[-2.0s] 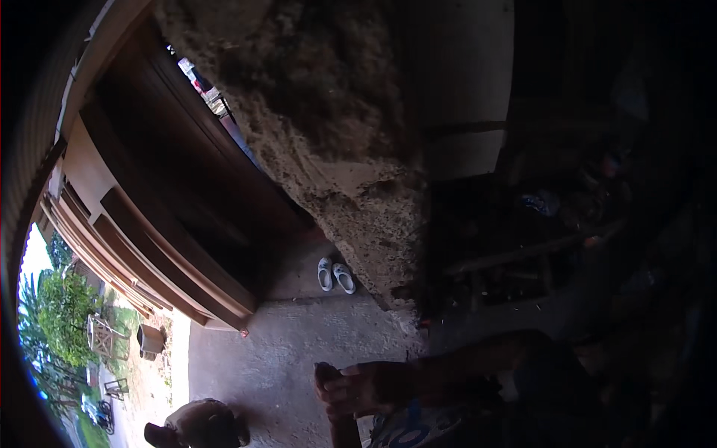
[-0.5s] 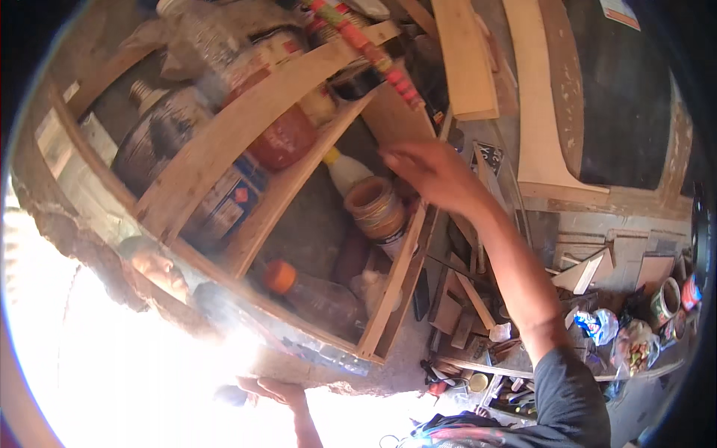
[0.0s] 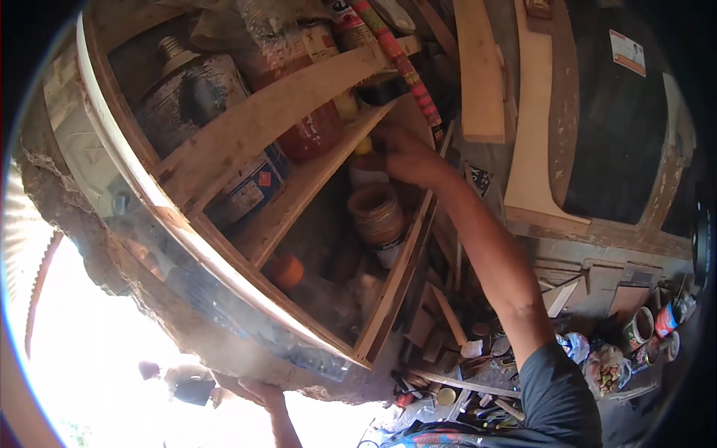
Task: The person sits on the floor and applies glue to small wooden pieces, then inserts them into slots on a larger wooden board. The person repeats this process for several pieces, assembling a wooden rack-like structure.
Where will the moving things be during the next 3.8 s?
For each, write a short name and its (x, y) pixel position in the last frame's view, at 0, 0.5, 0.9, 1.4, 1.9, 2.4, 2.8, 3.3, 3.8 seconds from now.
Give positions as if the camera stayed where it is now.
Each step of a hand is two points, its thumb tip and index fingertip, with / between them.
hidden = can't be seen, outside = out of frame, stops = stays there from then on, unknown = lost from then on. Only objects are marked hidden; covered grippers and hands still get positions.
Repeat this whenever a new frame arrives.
white glue bottle with yellow nozzle and orange label: (367, 168) (447, 169) (413, 417) outside (179, 418) (152, 430) (132, 445) outside outside
small yellow bottle cap: hidden (529, 175) (442, 361) (250, 420) (185, 421) outside outside hidden hidden
left hand: (238, 381)/(210, 360) (241, 374)/(218, 363) (299, 413)/(270, 377) (224, 425)/(235, 420) (173, 420)/(176, 413) (156, 444)/(158, 441) outside outside outside
right hand: (354, 165)/(354, 144) (472, 177)/(484, 156) (436, 358)/(429, 322) (241, 440)/(249, 426) (194, 408)/(210, 425) (161, 427)/(176, 442) (138, 442)/outside outside outside

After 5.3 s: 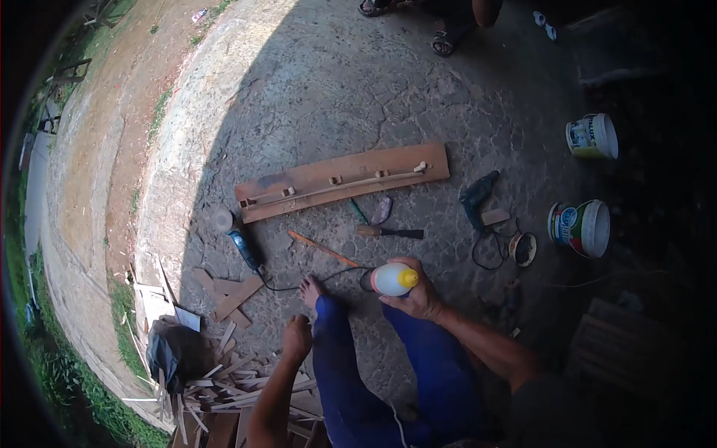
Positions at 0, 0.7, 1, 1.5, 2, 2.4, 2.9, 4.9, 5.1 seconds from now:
white glue bottle with yellow nozzle and orange label: (391, 280) (413, 215) (411, 214) (411, 214) (411, 214) (411, 214) (409, 208) (408, 207) (396, 205)
forked wooden peg: (335, 180) (335, 180) (335, 180) (333, 177) (322, 165) (347, 192) (370, 192) (382, 199) (377, 199)
left hand: (309, 326)/(307, 321) (354, 238)/(353, 231) (326, 207)/(319, 193) (332, 188)/(328, 178) (333, 189)/(329, 176) (345, 198)/(350, 185) (376, 204)/(375, 195) (386, 214)/(386, 203) (389, 223)/(391, 207)
right hand: (385, 299)/(397, 260) (404, 214)/(419, 200) (411, 227)/(423, 213) (333, 187)/(329, 176) (321, 172)/(325, 159) (353, 209)/(351, 200) (399, 222)/(422, 208) (425, 205)/(408, 204) (410, 202)/(389, 202)

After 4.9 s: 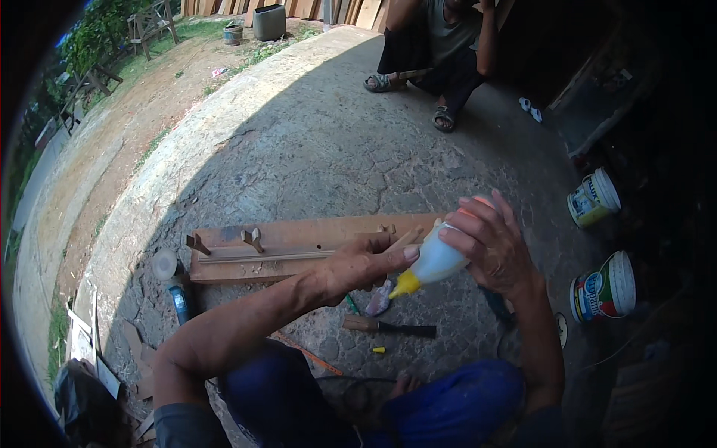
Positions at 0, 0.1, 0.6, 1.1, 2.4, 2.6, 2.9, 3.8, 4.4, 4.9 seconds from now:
white glue bottle with yellow nozzle and orange label: (443, 252) (424, 248) (448, 214) (502, 205) (497, 221) (498, 220) (501, 219) (501, 216) (499, 210) (495, 209)
forked wooden peg: (400, 243) (393, 242) (390, 225) (398, 244) (397, 252) (398, 252) (400, 250) (397, 251) stops
left hand: (411, 253)/(404, 254) (419, 266)/(412, 259) (399, 234)/(393, 236) (398, 257)/(384, 253) (386, 268)/(386, 253) (387, 268)/(389, 252) (387, 264)/(389, 248) (384, 257)/(384, 250) (390, 261)/(396, 242) (387, 264)/(393, 240)
right hand: (466, 250)/(448, 232) (443, 248)/(417, 230) (478, 210)/(453, 187) (511, 215)/(513, 189) (474, 257)/(504, 194) (475, 257)/(505, 196) (473, 258)/(504, 197) (481, 251)/(512, 192) (498, 238)/(510, 186) (494, 238)/(505, 187)

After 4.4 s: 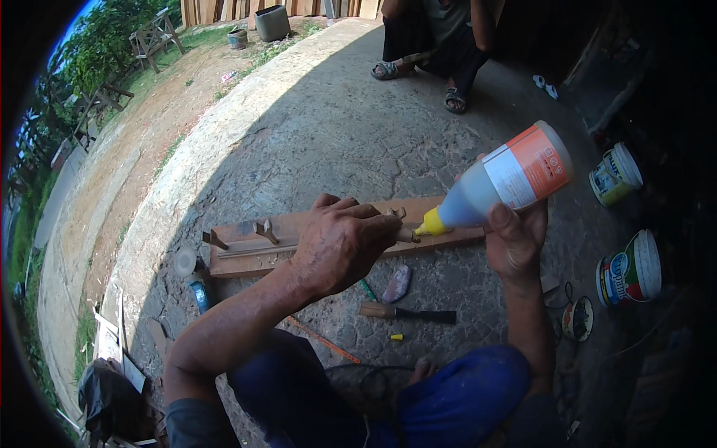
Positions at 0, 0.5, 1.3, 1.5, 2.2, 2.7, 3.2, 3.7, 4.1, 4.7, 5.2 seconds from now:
white glue bottle with yellow nozzle and orange label: (502, 181) (497, 181) (495, 176) (496, 175) (494, 176) (496, 177) (495, 185) (486, 278) (476, 267) (473, 276) (473, 276)
forked wooden peg: (400, 234) (398, 233) (400, 230) (400, 229) (401, 229) (402, 229) (393, 228) (398, 230) (395, 233) (397, 223) (383, 230)
left hand: (392, 242)/(397, 223) (389, 245)/(395, 221) (388, 235)/(402, 207) (387, 234)/(398, 214) (386, 235)/(396, 223) (386, 234)/(397, 217) (385, 238)/(375, 228) (390, 241)/(385, 227) (391, 250)/(381, 235) (391, 231)/(378, 228) (383, 242)/(374, 231)
right hand: (498, 210)/(511, 154) (493, 210)/(505, 155) (504, 185)/(504, 156) (505, 183)/(504, 155) (505, 179)/(500, 155) (509, 178)/(502, 155) (524, 175)/(494, 166) (482, 288)/(479, 268) (462, 281)/(461, 274) (416, 306)/(413, 297) (397, 301)/(395, 292)

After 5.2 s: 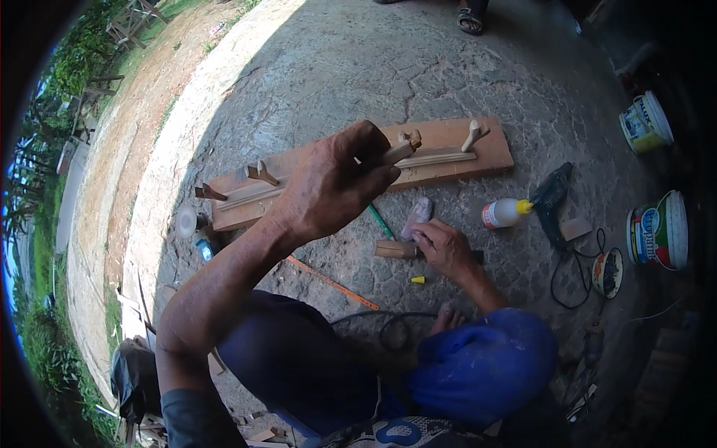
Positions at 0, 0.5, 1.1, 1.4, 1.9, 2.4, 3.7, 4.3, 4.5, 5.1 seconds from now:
forked wooden peg: (395, 155) (378, 150) (211, 328) (211, 385) (197, 375) (204, 383) (194, 274) (179, 284) (188, 292) (194, 245)
pale wooden slat: hidden hidden (195, 381) (195, 381) (191, 383) (212, 353) stops
flat brown wood scrap: hidden hidden hidden (158, 396) (158, 396) (177, 399) (160, 302) (157, 329) (162, 323) hidden
thin wooden splint: hidden hidden hidden hidden hidden hidden hidden (249, 219) (239, 221) (214, 236)
left hand: (396, 170)/(384, 156) (380, 164)/(369, 161) (213, 320)/(224, 319) (213, 376)/(209, 375) (203, 371)/(200, 370) (206, 375)/(204, 375) (208, 264)/(210, 258) (191, 274)/(198, 272) (199, 280)/(204, 274) (212, 240)/(216, 246)
right hand: (421, 238)/(418, 228) (396, 240)/(387, 228) (394, 230)/(380, 224) (343, 245)/(329, 241) (337, 254)/(321, 250) (299, 270)/(286, 268) (213, 251)/(230, 257) (241, 183)/(250, 191) (232, 177)/(238, 183) (219, 249)/(197, 243)

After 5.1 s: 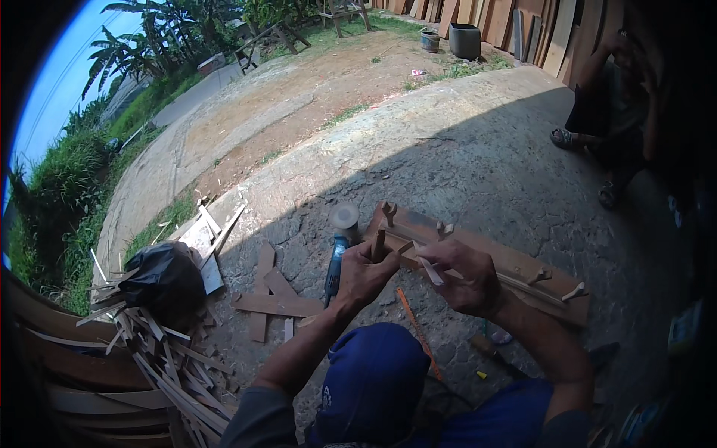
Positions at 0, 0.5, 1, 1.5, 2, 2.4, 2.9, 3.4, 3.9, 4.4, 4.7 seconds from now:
forked wooden peg: (379, 245) (415, 254) (492, 240) (512, 248) (517, 250) (513, 247) (505, 249) (502, 248) (503, 250) (503, 248) (504, 243)
thin wooden splint: (419, 255) (511, 215) (534, 281) (553, 261) (548, 260) (550, 249) (539, 252) (536, 249) (533, 253) (531, 252) (528, 253)
left hand: (399, 253)/(396, 259) (437, 267)/(440, 261) (483, 263)/(479, 246) (504, 267)/(498, 254) (512, 269)/(516, 247) (508, 252)/(512, 251) (507, 260)/(504, 264) (501, 252)/(503, 265) (508, 260)/(501, 266) (503, 254)/(497, 261) (498, 249)/(498, 260)
right hand: (432, 269)/(426, 254) (520, 218)/(504, 215) (569, 284)/(557, 262) (556, 282)/(561, 248) (554, 278)/(553, 248) (557, 270)/(558, 240) (544, 269)/(545, 238) (541, 270)/(542, 240) (536, 266)/(538, 244) stops

